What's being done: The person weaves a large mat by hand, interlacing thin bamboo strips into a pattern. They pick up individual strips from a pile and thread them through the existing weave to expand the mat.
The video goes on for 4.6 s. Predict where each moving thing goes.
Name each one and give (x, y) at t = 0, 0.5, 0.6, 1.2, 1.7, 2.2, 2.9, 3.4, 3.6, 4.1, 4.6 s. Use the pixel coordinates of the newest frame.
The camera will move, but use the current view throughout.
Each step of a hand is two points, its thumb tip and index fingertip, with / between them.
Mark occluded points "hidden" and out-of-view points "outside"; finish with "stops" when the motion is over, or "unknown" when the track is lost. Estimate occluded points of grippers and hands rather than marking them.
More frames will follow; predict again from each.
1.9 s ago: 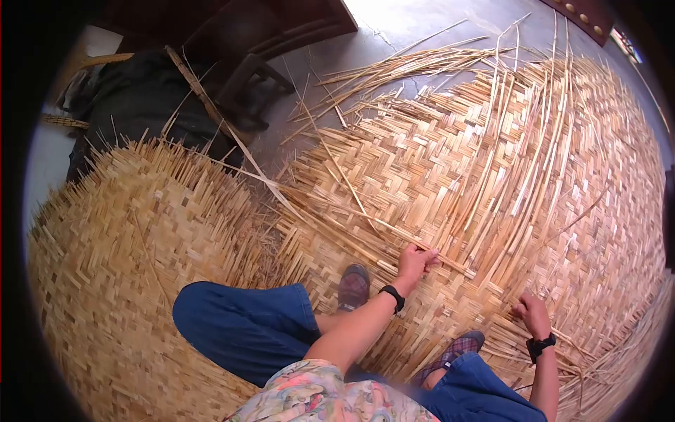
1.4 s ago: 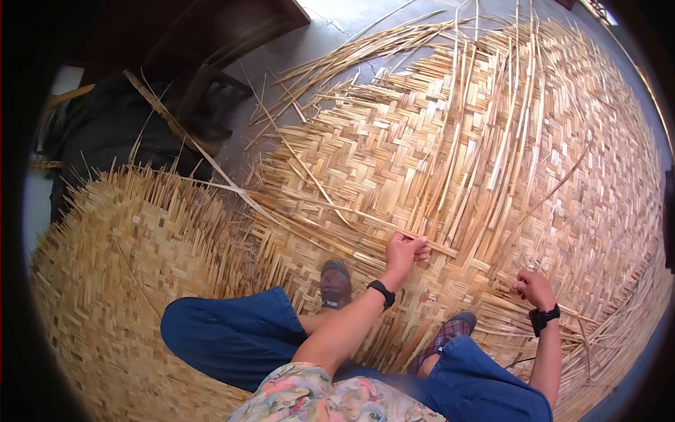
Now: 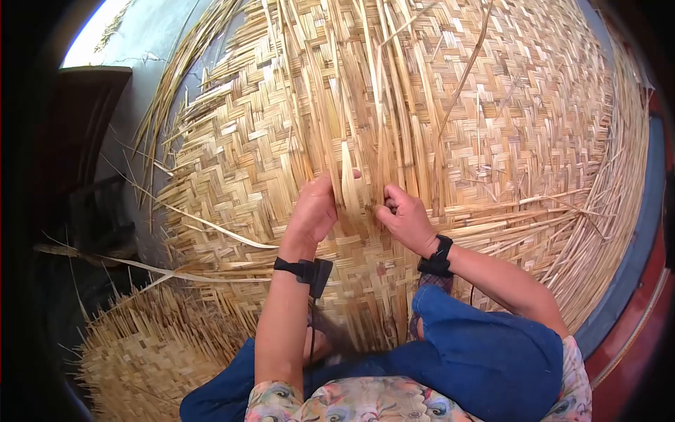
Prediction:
pale bamboo strip: (347, 174) (276, 247) (265, 245) (226, 266) (291, 142) (229, 233) (208, 250) hidden hidden hidden hidden
brownish bamboo strip: (465, 76) (465, 76) (465, 76) (465, 76) (465, 76) (465, 76) (465, 76) (561, 130) (493, 75) hidden hidden
left hand: (341, 165)/(347, 166) (308, 231)/(301, 229) (320, 231)/(308, 228) (309, 229)/(302, 212) (315, 210)/(310, 205) (305, 231)/(304, 216) (311, 238)/(318, 235) (298, 259)/(284, 247) (378, 242)/(376, 226) (386, 238)/(391, 227) (372, 264)/(377, 255)
right hand: (377, 208)/(379, 202) (369, 217)/(370, 214) (369, 219)/(367, 214) (336, 238)/(331, 235) (341, 228)/(344, 228) (331, 229)/(330, 221) (413, 174)/(413, 157) (524, 131)/(554, 66) (503, 140)/(533, 95) (502, 340)/(508, 338) (503, 359)/(494, 359)

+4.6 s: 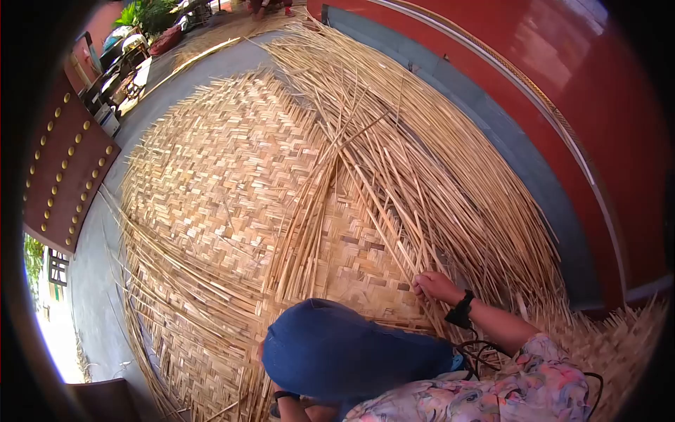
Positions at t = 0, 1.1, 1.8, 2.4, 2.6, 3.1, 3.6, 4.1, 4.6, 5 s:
bunch of long bamboo strips: hidden hidden hidden hidden (458, 174) (508, 113) (389, 145) (244, 205) (303, 218) (313, 205)
left hand: (278, 350)/(275, 344) (295, 349)/(294, 342) (354, 310)/(354, 304) (357, 310)/(357, 305) (358, 310)/(358, 305) (300, 327)/(298, 319) (458, 329)/(352, 188) (186, 371)/(185, 357) (295, 387)/(298, 385) (267, 377)/(269, 372)
right hand: (420, 275)/(419, 284) (449, 263)/(451, 264) (476, 203)/(479, 195) (481, 213)/(486, 205) (483, 209)/(487, 204) (533, 163)/(530, 163) (541, 150)/(546, 149) (451, 168)/(450, 160) (492, 216)/(493, 211) (521, 187)/(522, 190)

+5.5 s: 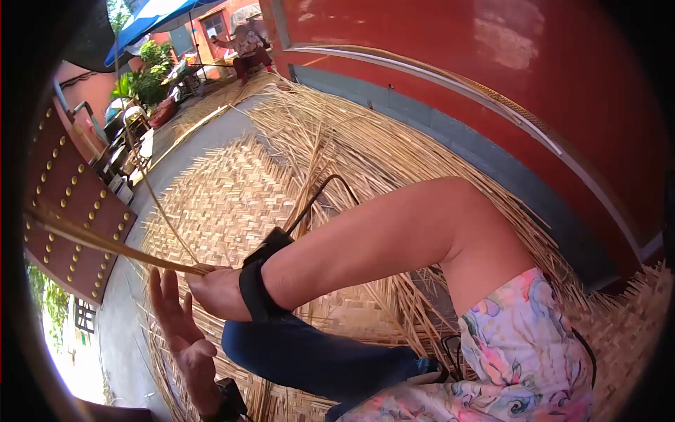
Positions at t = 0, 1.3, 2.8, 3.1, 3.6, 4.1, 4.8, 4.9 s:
long bamboo strip: (179, 268) (223, 360) (232, 273) (201, 280) hidden hidden hidden hidden
left hand: (213, 348)/(157, 273) outside/(220, 415) (219, 364)/(222, 361) (222, 348)/(225, 346) (215, 342)/(219, 340) (196, 336)/(198, 339) (227, 401)/(231, 398) (234, 386)/(240, 385)
right hand: (206, 303)/(205, 295) (248, 314)/(249, 315) (229, 271)/(229, 273) (227, 310)/(228, 311) (218, 314)/(221, 319) (227, 321)/(227, 323) (250, 317)/(254, 315) (250, 317)/(254, 314)

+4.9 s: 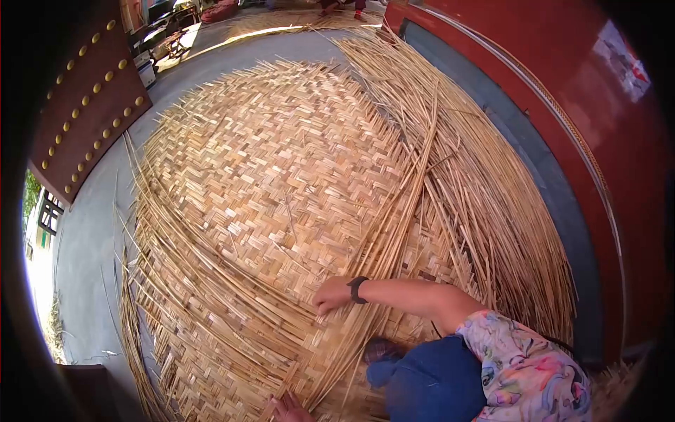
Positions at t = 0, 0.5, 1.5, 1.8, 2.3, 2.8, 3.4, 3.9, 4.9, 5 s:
flat bamboo strip: hidden hidden (343, 290) (259, 264) (269, 270) (208, 414) outside outside hidden hidden
left hand: (275, 404)/(278, 398) (259, 411)/(257, 410) (248, 372)/(249, 368) (270, 380)/(264, 376) (270, 383)/(263, 375) outside (257, 391)/(254, 389) (265, 383)/(256, 380) (290, 406)/(285, 404) (292, 404)/(287, 402)
right hand: (323, 314)/(325, 309) (323, 308)/(325, 301) (296, 380)/(293, 379) (288, 377)/(288, 375) (288, 372)/(280, 370) (320, 368)/(294, 367) (344, 361)/(336, 361) (347, 360)/(343, 358) (331, 373)/(331, 367) (332, 370)/(332, 365)

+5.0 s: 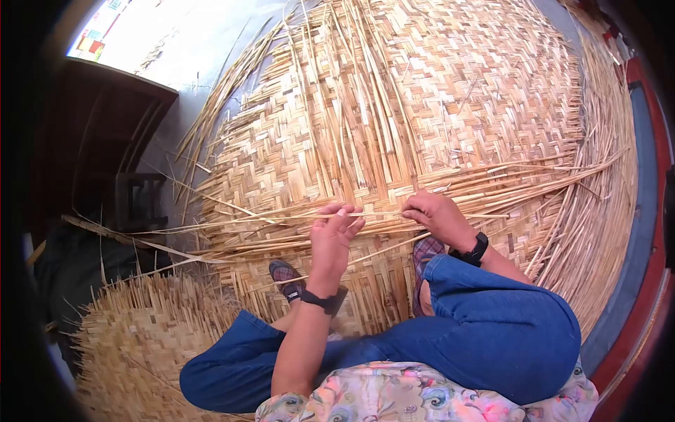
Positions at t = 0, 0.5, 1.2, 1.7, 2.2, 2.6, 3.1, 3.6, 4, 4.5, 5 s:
thin bamboo strip: (311, 216) (308, 214) (358, 300) (219, 274) (200, 240) (230, 230) (218, 254) (250, 237) (190, 95) (320, 258) (306, 107)
left hand: (341, 210)/(338, 205) (324, 209)/(320, 209) (338, 281)/(333, 277) (278, 285)/(270, 272) (295, 280)/(282, 266) (305, 277)/(298, 266) (259, 233)/(262, 222) (199, 237)/(199, 229) (323, 251)/(312, 203) (353, 220)/(345, 213) (233, 164)/(211, 153)
right hand: (407, 215)/(410, 212) (426, 210)/(427, 207) (435, 317)/(428, 291) (340, 288)/(350, 278) (329, 282)/(339, 273) (331, 279)/(340, 274) (364, 266)/(369, 258) (463, 202)/(465, 199) (302, 249)/(309, 245) (365, 266)/(326, 240) (438, 112)/(432, 124)

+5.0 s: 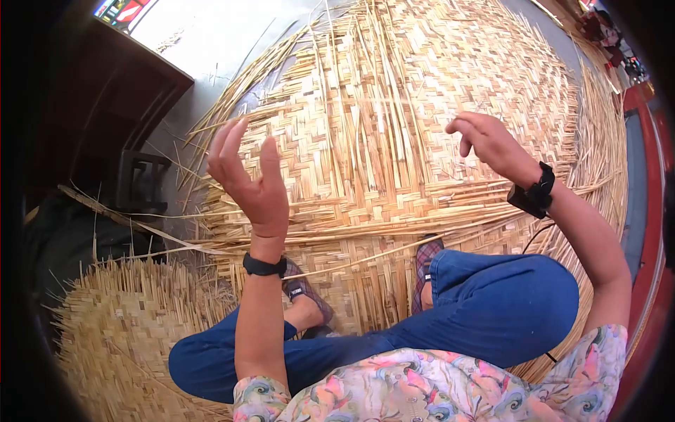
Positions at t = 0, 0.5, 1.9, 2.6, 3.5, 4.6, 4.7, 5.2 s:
thin bamboo strip: (348, 102) (385, 105) (378, 97) (270, 192) (306, 196) hidden hidden hidden
short bamboo strip: hidden hidden hidden hidden hidden (319, 149) (327, 123) (386, 115)
left hand: (280, 139)/(261, 124) (341, 175)/(337, 169) (341, 131)/(352, 137) (299, 185)/(297, 182) (295, 192)/(292, 196) (383, 156)/(390, 165) (384, 156)/(390, 166) (389, 159)/(391, 167)
right hand: (462, 122)/(454, 131) (384, 149)/(385, 160) (379, 149)/(370, 150) (395, 170)/(398, 172) (412, 174)/(416, 173) (416, 153)/(416, 146) (410, 150)/(415, 145) (410, 174)/(407, 160)

